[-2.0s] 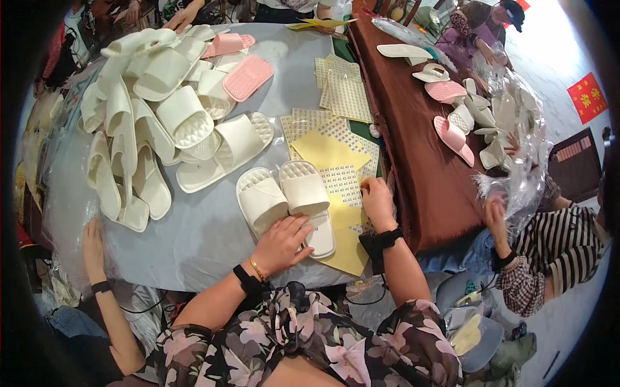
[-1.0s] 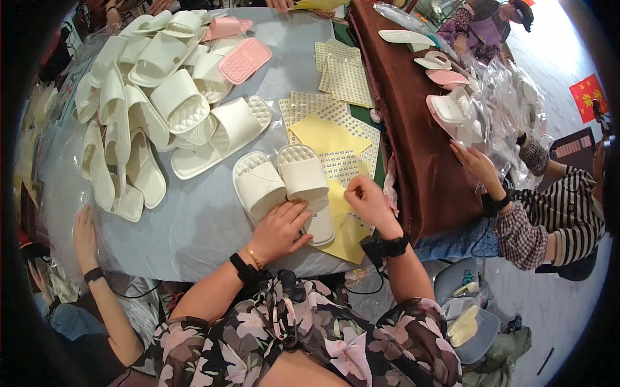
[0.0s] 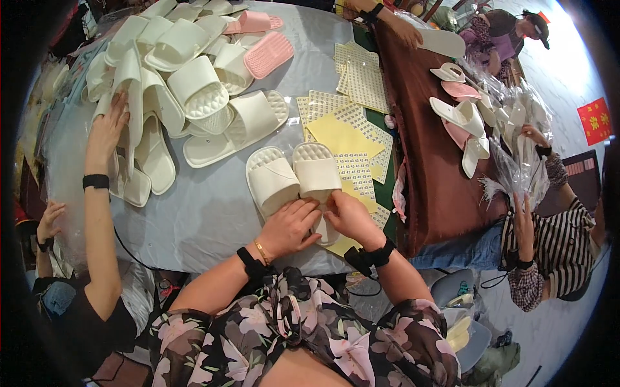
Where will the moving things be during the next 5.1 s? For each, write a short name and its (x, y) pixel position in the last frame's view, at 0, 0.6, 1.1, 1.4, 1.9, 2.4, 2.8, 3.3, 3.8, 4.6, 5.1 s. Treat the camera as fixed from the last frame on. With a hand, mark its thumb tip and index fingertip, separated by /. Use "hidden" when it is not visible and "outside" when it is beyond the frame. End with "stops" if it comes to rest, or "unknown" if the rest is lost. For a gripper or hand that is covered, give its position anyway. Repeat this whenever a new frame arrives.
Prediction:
white slide slipper: (274, 187) (273, 186) (273, 200) (244, 188) (131, 162) (144, 177) stops
white slide slipper: (319, 186) (316, 188) (316, 192) (297, 181) (176, 144) (191, 161) stops
white slide slipper: hidden hidden hidden hidden hidden hidden hidden hidden (494, 111) (393, 197) (328, 204)
white slide slipper: hidden hidden hidden hidden hidden hidden hidden hidden hidden (343, 229) (280, 205)
left hand: (318, 235)/(319, 211) (312, 232)/(310, 209) (319, 216)/(299, 195) (301, 200)/(274, 177) (183, 162)/(167, 159) (193, 189)/(181, 178) (289, 233)/(289, 208) (303, 239)/(305, 212) (303, 240)/(302, 214) (245, 178)/(261, 167) (244, 204)/(272, 209)
right hand: (329, 210)/(330, 206) (369, 179)/(371, 178) (348, 198)/(350, 197) (351, 194)/(353, 193) (348, 194)/(351, 194) (371, 190)/(371, 188) (451, 142)/(454, 140) (482, 137)/(480, 146) (498, 134)/(496, 134) (474, 154)/(458, 135) (380, 155)/(368, 150)

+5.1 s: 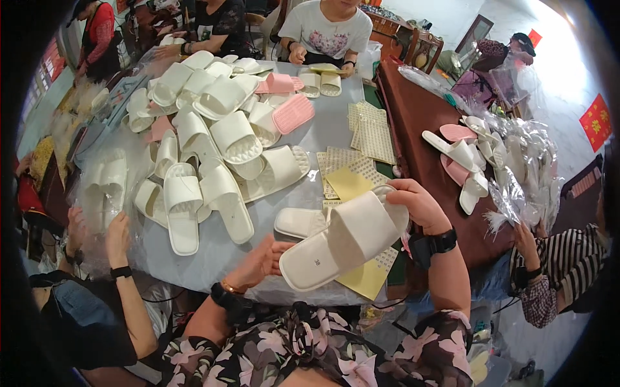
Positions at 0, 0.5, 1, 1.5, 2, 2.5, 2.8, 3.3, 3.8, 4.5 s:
white slide slipper: (344, 239) (338, 232) (275, 204) (297, 230) (288, 236) (288, 220) (265, 217) (306, 225) (335, 238) (322, 229)
white slide slipper: (312, 223) (312, 223) (312, 220) (339, 215) (335, 241) (317, 245) (317, 236) (288, 224) (301, 235) (288, 237)
left hand: (272, 237)/(295, 245) (324, 274)/(309, 214) (267, 218)/(287, 216) (268, 244)/(283, 233) (260, 228)/(288, 235) (295, 250)/(284, 226) (256, 235)/(257, 219) (297, 242)/(298, 224) (288, 237)/(279, 209) (269, 233)/(263, 205)
right hand: (387, 196)/(377, 193) (369, 194)/(363, 197) (327, 233)/(334, 227) (342, 214)/(342, 220) (348, 216)/(347, 213) (333, 220)/(329, 218) (333, 214)/(330, 212) (324, 231)/(321, 215) (345, 237)/(343, 234) (331, 238)/(346, 213)

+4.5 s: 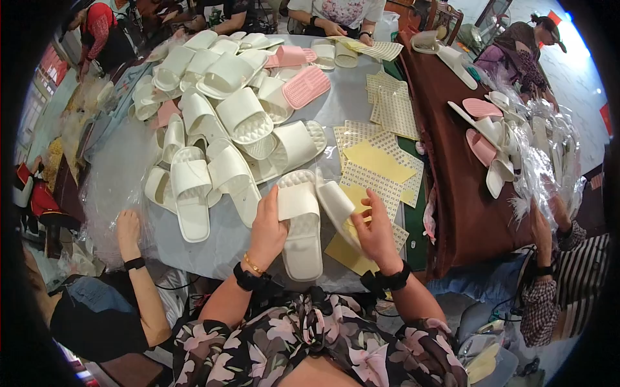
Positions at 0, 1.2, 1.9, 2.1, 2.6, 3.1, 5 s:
white slide slipper: (339, 211) (329, 223) (339, 210) (336, 213) (330, 204) stops
white slide slipper: (300, 223) (295, 227) (296, 224) (296, 224) (292, 214) stops
left hand: (282, 216)/(275, 186) (277, 224)/(270, 191) (293, 226)/(274, 196) (300, 232)/(279, 202) (326, 242)/(327, 217) (340, 248)/(343, 226) (345, 246)/(343, 219)
right hand: (349, 221)/(365, 194) (347, 228)/(335, 221) (360, 225)/(361, 211) (355, 229)/(358, 212) (347, 230)/(353, 207) (373, 233)/(380, 217) (395, 208)/(397, 198)

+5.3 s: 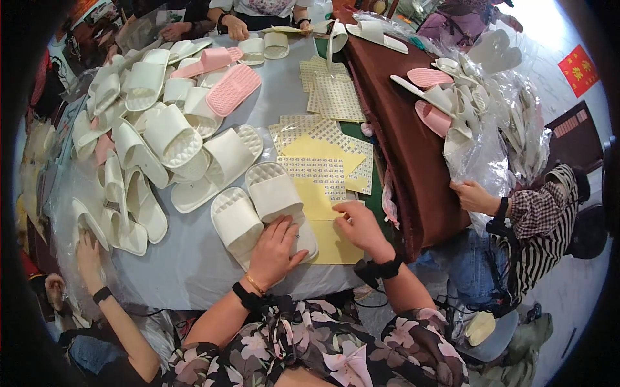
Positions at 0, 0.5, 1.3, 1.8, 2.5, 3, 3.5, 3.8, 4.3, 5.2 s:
right hand: (340, 219)/(337, 208) (357, 219)/(357, 211) (358, 226)/(359, 222) (353, 230)/(356, 225) (353, 229)/(355, 225) (353, 229)/(353, 223) (353, 229)/(353, 222) (353, 230)/(354, 223) (355, 231)/(357, 224) (307, 235)/(304, 230)

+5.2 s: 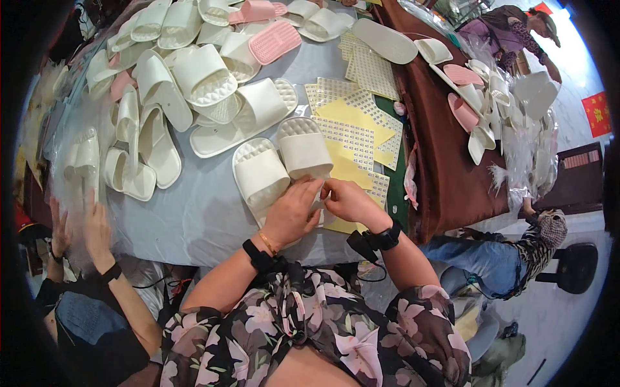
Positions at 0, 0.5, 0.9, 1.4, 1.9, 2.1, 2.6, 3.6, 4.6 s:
white slide slipper: (307, 164) (309, 165) (309, 165) (308, 166) (308, 170) (309, 169) (309, 169) (309, 170) (173, 126)
white slide slipper: (263, 184) (263, 184) (263, 184) (263, 184) (263, 184) (263, 184) (263, 184) (264, 185) (133, 152)
left hand: (317, 210)/(321, 179) (317, 210)/(320, 179) (317, 211)/(321, 179) (317, 211)/(320, 180) (311, 208)/(320, 193) (325, 219)/(338, 204) (389, 360)/(420, 335) (318, 196)/(293, 168) (202, 160)/(184, 140)
right hand: (328, 200)/(325, 195) (327, 199)/(326, 195) (325, 198)/(326, 192) (326, 187)/(333, 181) (337, 188)/(340, 186) (340, 186)/(342, 186) (339, 183)/(341, 184) (342, 186)/(344, 187) (332, 188)/(333, 186)

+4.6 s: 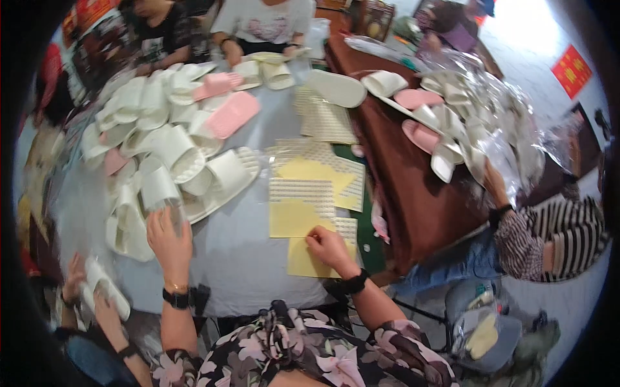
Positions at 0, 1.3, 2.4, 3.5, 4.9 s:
white slide slipper: (163, 196) (175, 211) stops
white slide slipper: hidden (458, 168) (345, 182) (271, 229) (283, 219)
white slide slipper: hidden hidden (303, 246) (248, 244) (240, 239)
left hand: (190, 224)/(173, 208) (299, 280)/(299, 256) (272, 260)/(284, 225) (232, 232)/(247, 225) (256, 268)/(221, 236)
right hand: (309, 238)/(311, 236) (464, 187)/(459, 186) (408, 226)/(389, 211) (312, 257)/(311, 259) (302, 245)/(312, 229)

